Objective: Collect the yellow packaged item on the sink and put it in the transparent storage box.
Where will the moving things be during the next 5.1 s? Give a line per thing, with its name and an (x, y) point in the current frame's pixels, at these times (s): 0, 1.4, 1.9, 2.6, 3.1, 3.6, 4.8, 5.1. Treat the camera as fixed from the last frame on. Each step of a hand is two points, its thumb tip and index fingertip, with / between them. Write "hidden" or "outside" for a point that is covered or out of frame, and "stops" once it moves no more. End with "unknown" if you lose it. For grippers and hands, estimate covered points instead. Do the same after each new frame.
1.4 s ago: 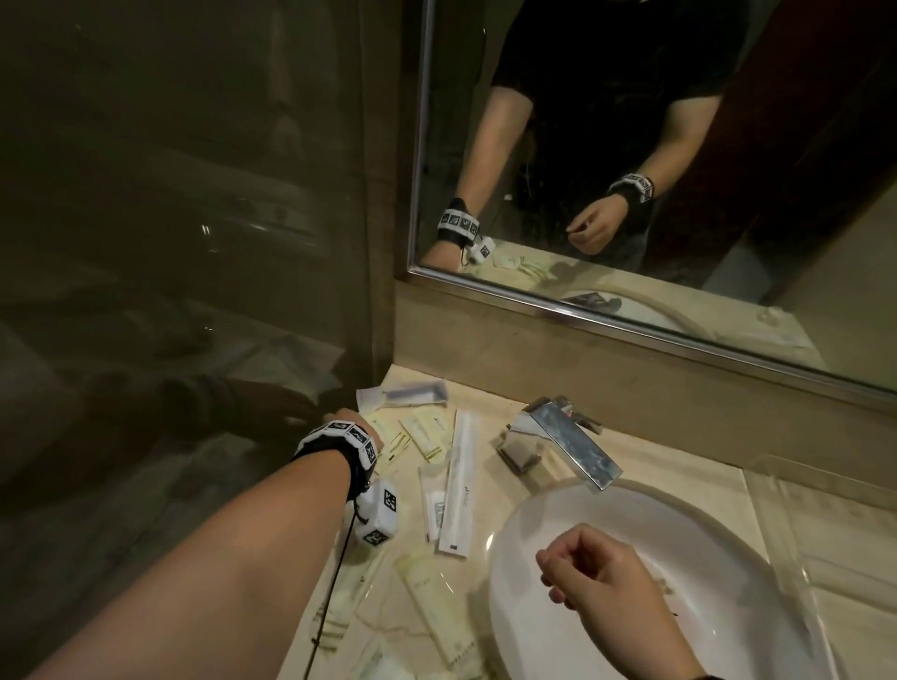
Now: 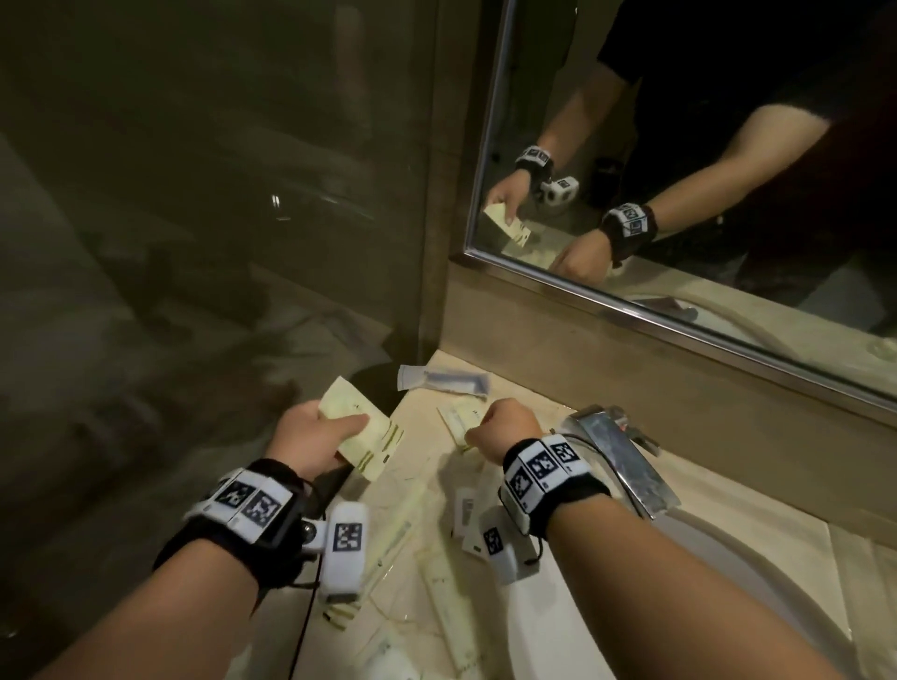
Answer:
bunch of yellow sachets: (362, 426) (372, 471) (435, 585) (334, 655) (265, 633) (268, 643) (307, 673) outside
yellow sachet: (461, 422) (433, 479) hidden hidden hidden hidden hidden hidden
left hand: (365, 422)/(359, 415) (383, 465)/(386, 455) (441, 565)/(439, 545) (335, 637)/(357, 601) (268, 622)/(278, 619) (269, 627)/(278, 615) (318, 638)/(339, 628) outside/(339, 644)
right hand: (472, 433)/(480, 433) (430, 481)/(416, 465) (454, 585)/(471, 544) (352, 658)/(369, 648) (498, 603)/(512, 611) outside/(473, 663) outside/(354, 677) outside/(361, 656)

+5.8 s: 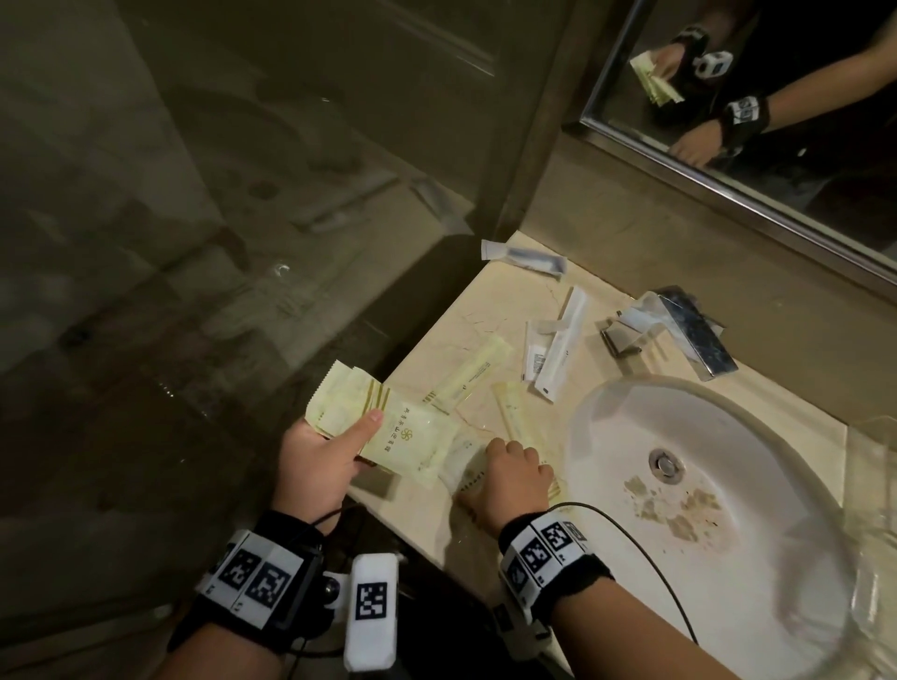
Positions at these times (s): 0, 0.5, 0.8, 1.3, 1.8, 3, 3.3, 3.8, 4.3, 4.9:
bunch of yellow sachets: (376, 419) (414, 409) (469, 406) (560, 441) (665, 500) outside outside outside outside outside
yellow striped sachet: (409, 437) (449, 427) (508, 448) hidden hidden hidden hidden hidden hidden hidden
yellow striped sachet: (465, 463) (541, 418) (555, 430) hidden hidden hidden hidden hidden hidden hidden
left hand: (378, 418)/(375, 406) (416, 406)/(412, 394) (492, 398)/(476, 391) (558, 415)/(558, 399) (684, 500)/(684, 492) outside outside outside outside outside
right hand: (468, 479)/(489, 450) (544, 401)/(550, 395) (563, 417)/(551, 409) (612, 459)/(628, 449) (718, 531)/(746, 510) outside outside outside outside outside

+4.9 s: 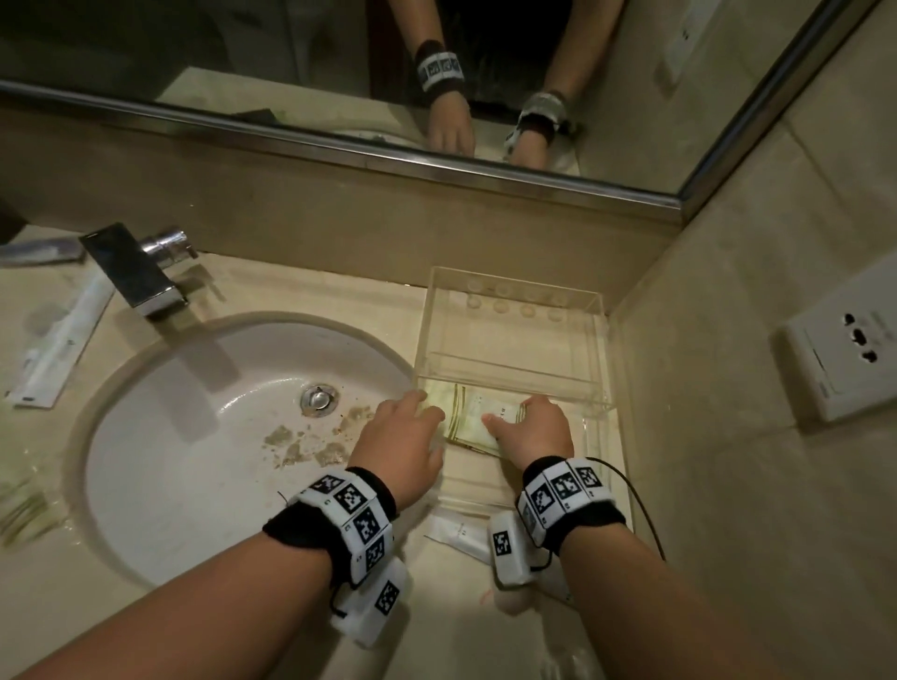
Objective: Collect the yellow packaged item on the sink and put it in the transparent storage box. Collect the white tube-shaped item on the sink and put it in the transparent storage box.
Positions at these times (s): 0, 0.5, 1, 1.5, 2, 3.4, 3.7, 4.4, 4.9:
bunch of yellow sachets: (471, 416) (490, 414) (488, 407) (466, 399) stops
long yellow packet: outside outside outside outside outside outside outside (191, 424) (289, 441)
long yellow packet: (22, 510) (22, 510) (22, 510) (22, 510) (22, 510) (1, 442) outside (218, 432) (314, 456)
left hand: (440, 440)/(444, 412) (462, 443)/(470, 434) (462, 450)/(463, 435) (445, 438)/(436, 416) (132, 465)/(133, 446) outside outside (199, 453)/(211, 438) (307, 473)/(318, 448)
right hand: (486, 412)/(523, 406) (502, 448)/(527, 433) (497, 437)/(508, 413) (478, 425)/(478, 424) (229, 449)/(212, 443) (28, 466)/(45, 452) outside (177, 475)/(195, 477) (504, 559)/(515, 553)

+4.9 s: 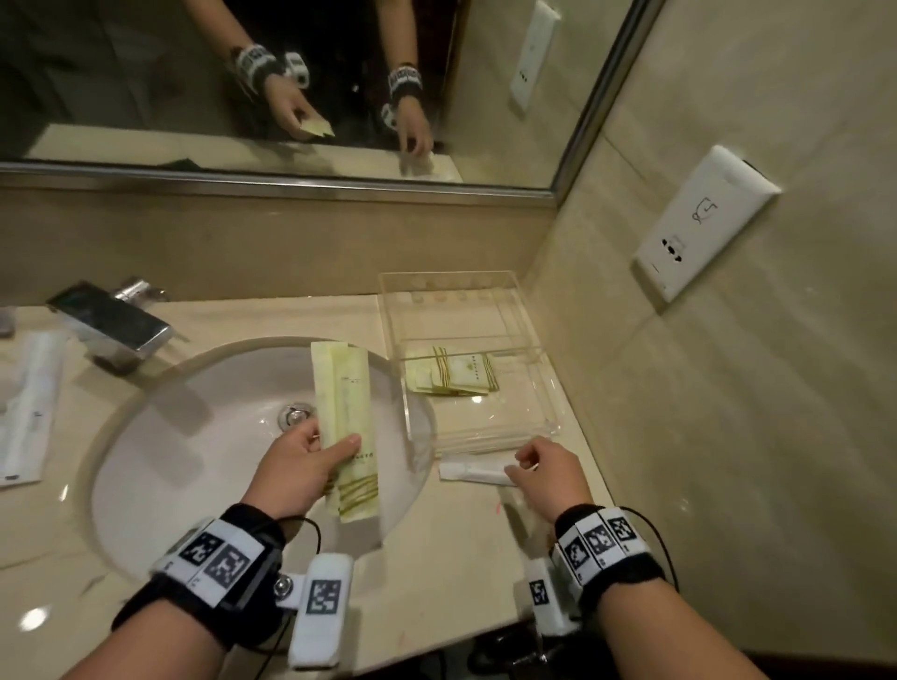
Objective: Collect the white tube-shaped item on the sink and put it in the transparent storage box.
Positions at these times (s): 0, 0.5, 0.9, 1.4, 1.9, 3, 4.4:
long yellow packet: (329, 421) (394, 425) (457, 394) (469, 375) (470, 375) (477, 377) (469, 370)
long yellow packet: (352, 428) (415, 423) (461, 385) (467, 368) (468, 368) (477, 372) (469, 364)
left hand: (354, 438)/(355, 420) (401, 407)/(399, 410) (452, 389)/(446, 386) (450, 386)/(452, 383) (446, 372)/(444, 369) (444, 378)/(445, 375) (455, 376)/(453, 385)
right hand: (509, 465)/(515, 458) (448, 448)/(438, 442) (482, 414)/(475, 367) (507, 384)/(486, 363) (495, 388)/(489, 359) (515, 383)/(511, 376) (488, 363)/(496, 365)

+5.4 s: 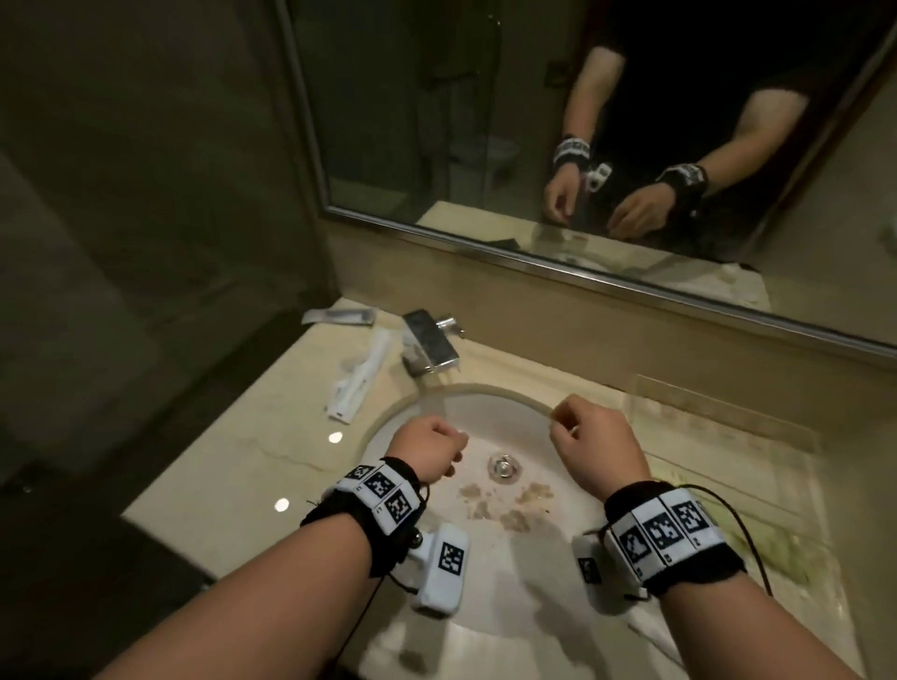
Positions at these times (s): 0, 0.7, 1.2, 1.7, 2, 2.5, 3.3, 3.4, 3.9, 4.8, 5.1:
long white tube-shaped packet: (362, 374) (378, 364) (374, 371) (383, 369) (372, 376) (454, 427) (601, 521) (643, 530) (698, 560) stops
long white tube-shaped packet: (655, 632) (655, 632) (655, 632) (655, 632) (655, 632) (655, 632) (655, 632) (655, 632) (655, 632) (697, 672) (705, 639)
left hand: (466, 434)/(463, 441) (361, 394)/(346, 401) (348, 372)/(338, 382) (332, 406)/(326, 411) (313, 338)/(333, 331) (386, 396)/(393, 390) (544, 476)/(541, 483) (588, 485)/(584, 497) (646, 506)/(639, 493) (687, 637)/(688, 629) (707, 628)/(694, 607)
right hand: (555, 422)/(551, 423) (411, 443)/(410, 451) (383, 423)/(381, 429) (336, 372)/(334, 372) (372, 391)/(363, 381) (435, 450)/(430, 449) (612, 541)/(616, 524) (669, 556)/(668, 544) (743, 577)/(728, 565) outside/(733, 677) (746, 652)/(739, 646)

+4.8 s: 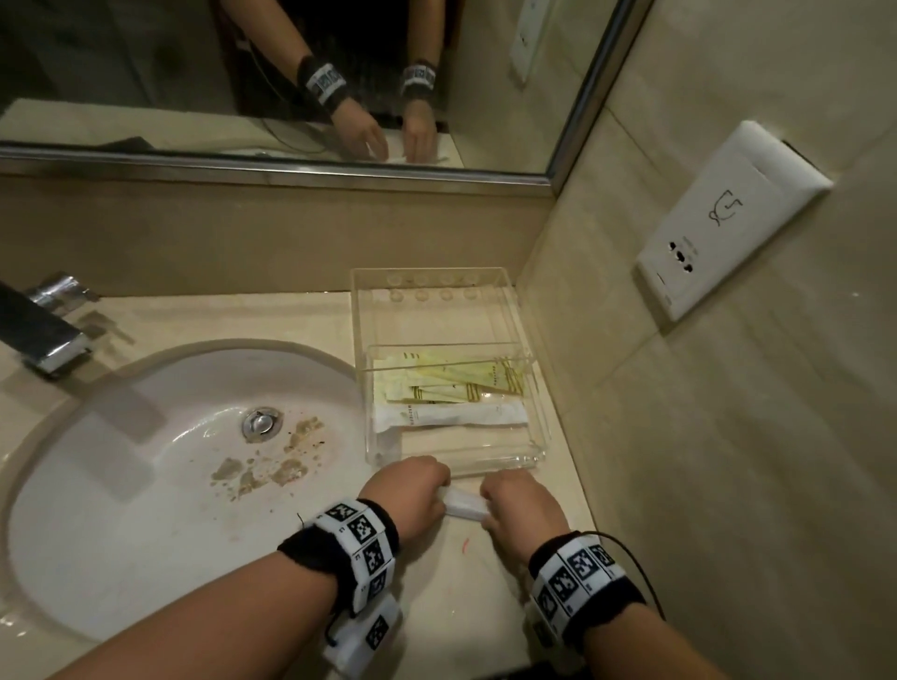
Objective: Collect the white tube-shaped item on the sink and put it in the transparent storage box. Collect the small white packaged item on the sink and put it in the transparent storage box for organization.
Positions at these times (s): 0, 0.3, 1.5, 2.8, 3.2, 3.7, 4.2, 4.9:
long white tube-shaped packet: (467, 505) (465, 478) (445, 433) (521, 428) stops
small translucent white packet with dark item: hidden hidden hidden outside outside (7, 322) (371, 390) (418, 442)
left hand: (442, 493)/(445, 483) (451, 479)/(441, 465) (423, 420)/(418, 405) outside outside outside (348, 423)/(356, 403) (399, 426)/(400, 407)
right hand: (484, 511)/(485, 495) (481, 479)/(477, 476) (461, 418)/(467, 409) outside outside/(41, 512) outside/(36, 485) (354, 423)/(359, 398) (430, 445)/(435, 435)

